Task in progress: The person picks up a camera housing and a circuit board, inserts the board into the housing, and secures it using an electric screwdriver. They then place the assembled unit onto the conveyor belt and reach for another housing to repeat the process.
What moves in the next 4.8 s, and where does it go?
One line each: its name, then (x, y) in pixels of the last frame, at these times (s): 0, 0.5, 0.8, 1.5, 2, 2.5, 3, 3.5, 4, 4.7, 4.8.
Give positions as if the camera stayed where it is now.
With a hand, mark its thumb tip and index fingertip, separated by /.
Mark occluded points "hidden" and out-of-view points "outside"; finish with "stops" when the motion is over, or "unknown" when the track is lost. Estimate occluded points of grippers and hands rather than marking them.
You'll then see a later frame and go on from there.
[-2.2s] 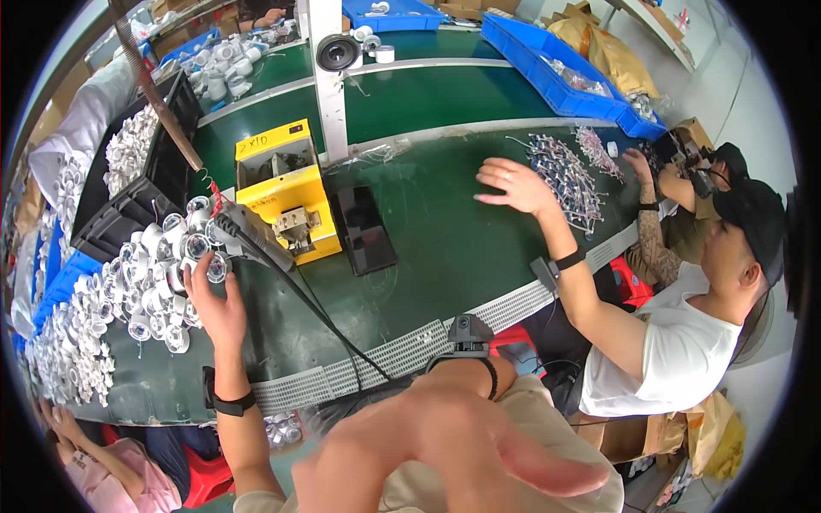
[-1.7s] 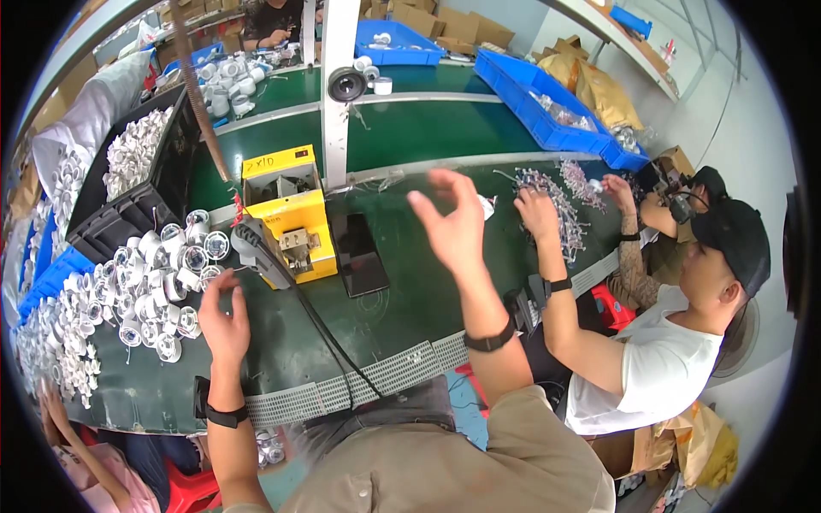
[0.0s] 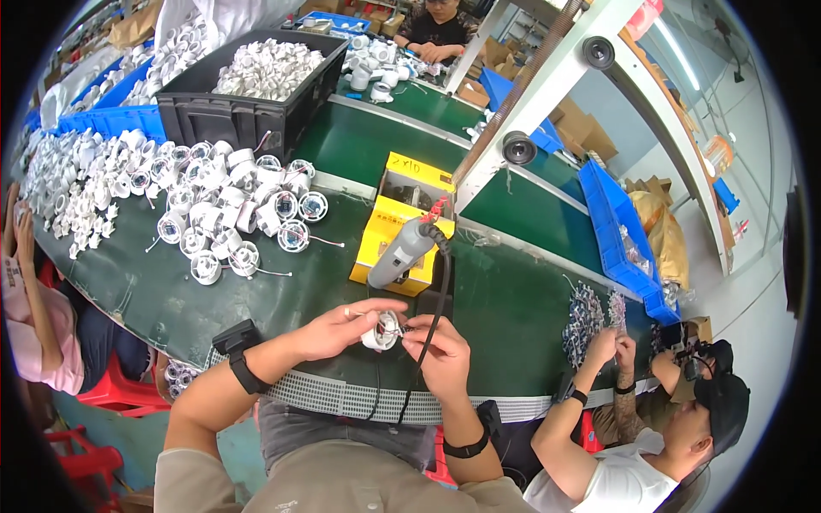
gray electric screwdriver: (403, 251) (403, 251) (403, 251) (403, 251) (405, 250) (489, 226) (471, 226) (443, 271) (438, 269) (411, 254) (411, 254)
white camera housing with board: (381, 330) (381, 329) (381, 331) (384, 330) (369, 326) (367, 319) (362, 313) (362, 313) (363, 313) (314, 289) (307, 285)
left hand: (377, 315)/(402, 304) (380, 319)/(402, 301) (383, 323)/(406, 306) (388, 339)/(403, 300) (377, 324)/(381, 312) (372, 318)/(381, 307) (367, 310)/(373, 302) (367, 306)/(373, 300) (367, 305)/(372, 301) (263, 221)/(227, 194) (275, 229)/(259, 210)
right hand: (408, 342)/(409, 333) (392, 342)/(396, 325) (389, 338)/(392, 325) (390, 334)/(398, 317) (378, 275)/(407, 237) (465, 228)/(477, 205) (442, 233)/(454, 211) (420, 280)/(426, 247) (406, 282)/(413, 249) (514, 278)/(535, 270) (530, 288)/(556, 277)

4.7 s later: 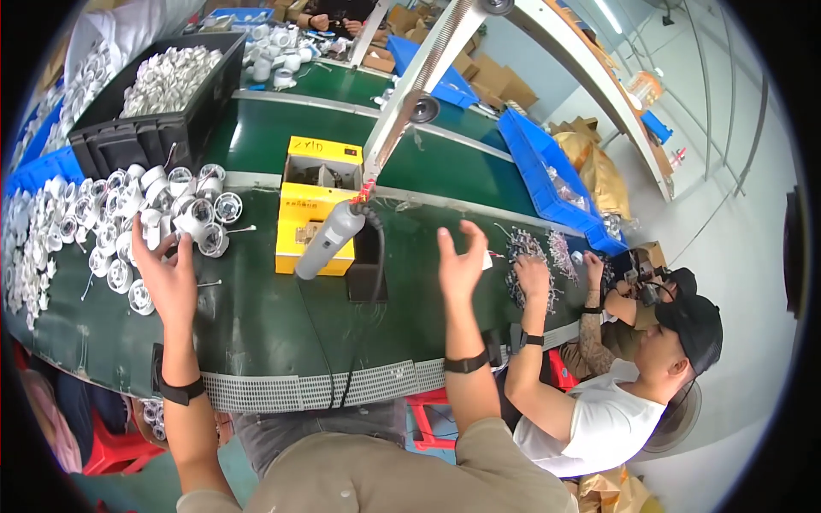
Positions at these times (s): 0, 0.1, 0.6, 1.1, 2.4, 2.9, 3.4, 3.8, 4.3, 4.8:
gray electric screwdriver: (330, 239) (330, 239) (330, 239) (330, 239) (330, 239) (330, 239) (388, 195) (384, 193) (366, 229) (329, 247)
white camera housing with board: (248, 292) (240, 290) (199, 279) stops
white camera housing with board: (486, 259) (486, 259) (404, 284) (299, 305) (314, 314) (303, 308) (293, 304) stops
left hand: (180, 236)/(143, 218) (193, 241)/(175, 226) (323, 333)/(326, 309) (298, 296)/(313, 275) (312, 316)/(320, 271) (309, 308)/(307, 278) (302, 298)/(306, 286) (303, 297)/(307, 287) (298, 293)/(305, 285) (298, 291)/(305, 286)
right hand: (441, 235)/(462, 223) (462, 242)/(487, 226) (389, 300)/(403, 270) (335, 323)/(338, 278) (321, 319)/(331, 291) (308, 282)/(330, 234) (364, 201)/(384, 162) (363, 194)/(373, 169) (352, 234)/(352, 208) (331, 256)/(328, 226)

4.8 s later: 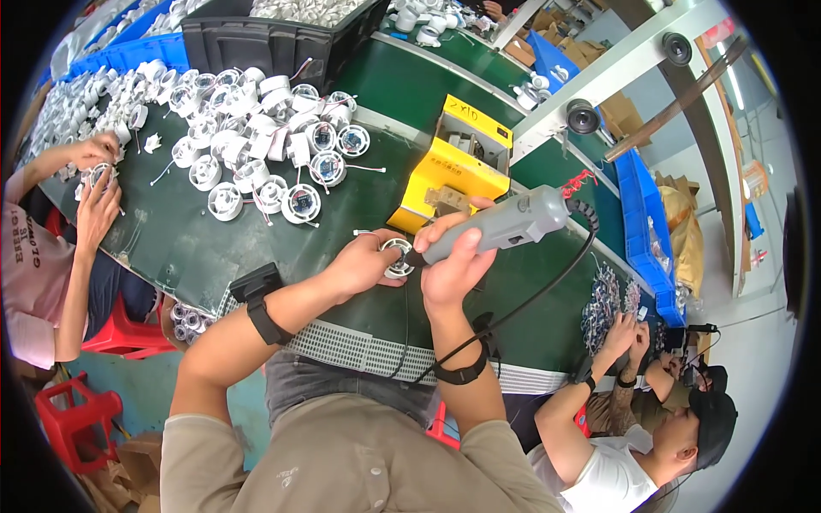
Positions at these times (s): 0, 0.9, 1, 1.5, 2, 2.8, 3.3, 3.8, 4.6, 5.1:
gray electric screwdriver: (500, 224) (519, 235) (490, 215) (482, 200) (482, 200) (482, 200) (482, 200) (482, 200) (473, 200) (566, 199)
white camera housing with board: (396, 258) (336, 180) (323, 178) (253, 167) stops
white camera housing with board: hidden hidden (592, 278) (569, 272) (473, 288) (429, 271) (437, 278) (430, 275) (404, 274) (398, 265)
left hand: (400, 250)/(406, 246) (340, 194)/(334, 156) (311, 177)/(298, 123) (382, 247)/(389, 243) (421, 318)/(446, 260) (375, 213)/(425, 245) (411, 259)/(434, 240) (405, 260)/(433, 247) (392, 266)/(399, 251) (393, 261)/(400, 247)
right hand: (475, 231)/(470, 198) (427, 249)/(462, 193) (435, 248)/(476, 199) (553, 272)/(575, 267) (422, 294)/(462, 271) (434, 294)/(439, 274) (417, 293)/(419, 274) (410, 282)/(430, 261) (415, 207)/(455, 189) (529, 182)/(534, 162)

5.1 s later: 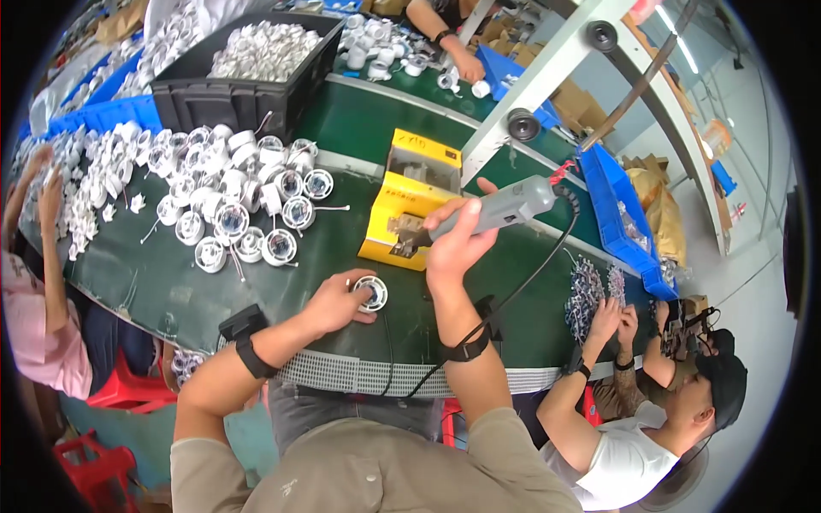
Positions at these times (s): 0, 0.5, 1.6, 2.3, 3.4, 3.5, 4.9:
gray electric screwdriver: (498, 209) (481, 204) (437, 253) (426, 262) hidden hidden (388, 214)
white camera housing with board: hidden hidden (541, 273) (541, 273) (539, 252) (538, 258) (376, 307)
left hand: (369, 291)/(375, 278) (369, 294)/(376, 283) (370, 290)/(376, 280) (314, 216)/(303, 188) (356, 318)/(351, 307) (359, 321)/(355, 309) (384, 329)/(396, 275)
right hand: (475, 199)/(479, 179) (459, 196)/(460, 183) (420, 252)/(417, 234) (471, 248)/(456, 203) (535, 259)/(551, 249) (532, 264)/(547, 255) (413, 301)/(408, 282)

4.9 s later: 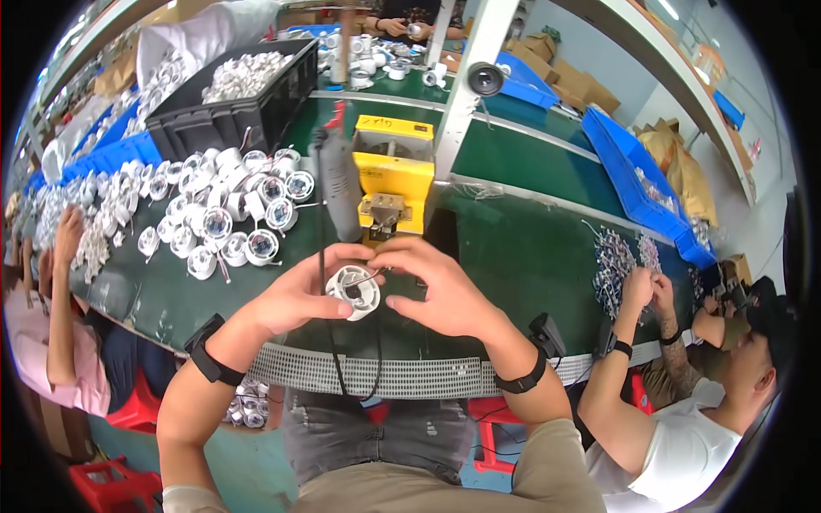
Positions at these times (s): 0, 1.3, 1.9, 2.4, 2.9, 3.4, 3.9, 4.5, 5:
gray electric screwdriver: (339, 183) (339, 183) (339, 183) (339, 183) (339, 183) (455, 137) (448, 137) (445, 154) (423, 203)
white camera housing with board: (353, 292) (352, 296) (361, 298) (372, 289) (366, 295) (370, 302) (362, 293) (359, 287) (358, 286)
left hand: (354, 311)/(371, 255) (321, 277)/(363, 270) (340, 280)/(380, 268) (374, 299)/(375, 259) (369, 295)/(381, 278) (372, 298)/(383, 288) (363, 291)/(373, 280) (360, 283)/(369, 275) (360, 279)/(371, 276)
right hand: (394, 282)/(383, 260) (373, 308)/(374, 295) (368, 304)/(381, 287) (378, 291)/(382, 272) (368, 243)/(387, 204) (425, 148)/(450, 121) (416, 150)/(431, 132) (400, 169)/(417, 151) (367, 225)/(385, 193)

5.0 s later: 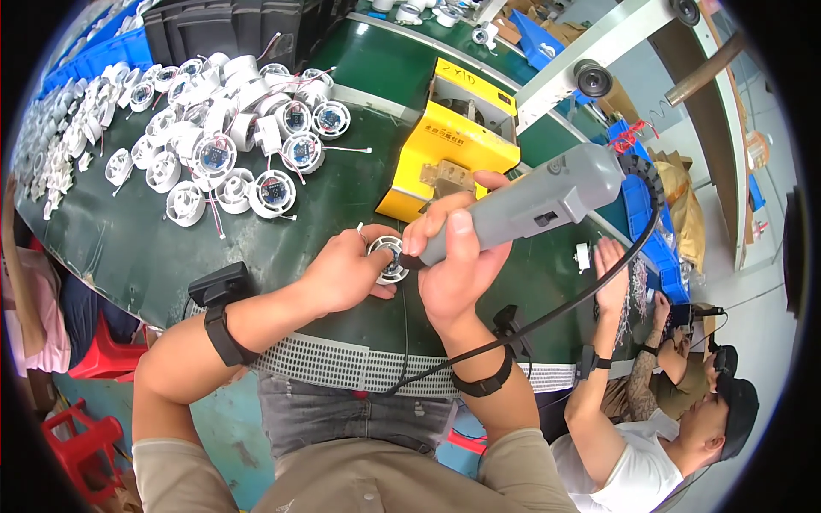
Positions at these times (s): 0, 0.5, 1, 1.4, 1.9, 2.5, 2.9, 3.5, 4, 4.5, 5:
gray electric screwdriver: (529, 205) (524, 205) (417, 150) stops
white camera housing with board: (389, 259) (389, 253) (291, 141) (285, 129) (279, 115) (271, 99) stops
white camera housing with board: (584, 256) (584, 256) (584, 256) (564, 242) (402, 259) (371, 276) (365, 259) (388, 261) (394, 278) stops
left hand: (390, 250)/(397, 246) (393, 245)/(398, 241) (318, 176)/(294, 118) (336, 189)/(338, 174) (385, 255)/(402, 217) (365, 223)/(404, 248) (348, 200)/(390, 230) (381, 244)/(395, 227) (392, 248)/(408, 249) (394, 254)/(411, 244) (402, 288)/(414, 251)
right hand: (457, 211)/(475, 172) (454, 217)/(468, 175) (524, 207)/(526, 182) (551, 243)/(566, 236) (397, 281)/(423, 250) (422, 277)/(429, 250) (419, 280)/(434, 271) (415, 294)/(417, 277) (406, 285)/(415, 266) (401, 285)/(411, 270) (408, 277)/(413, 261)

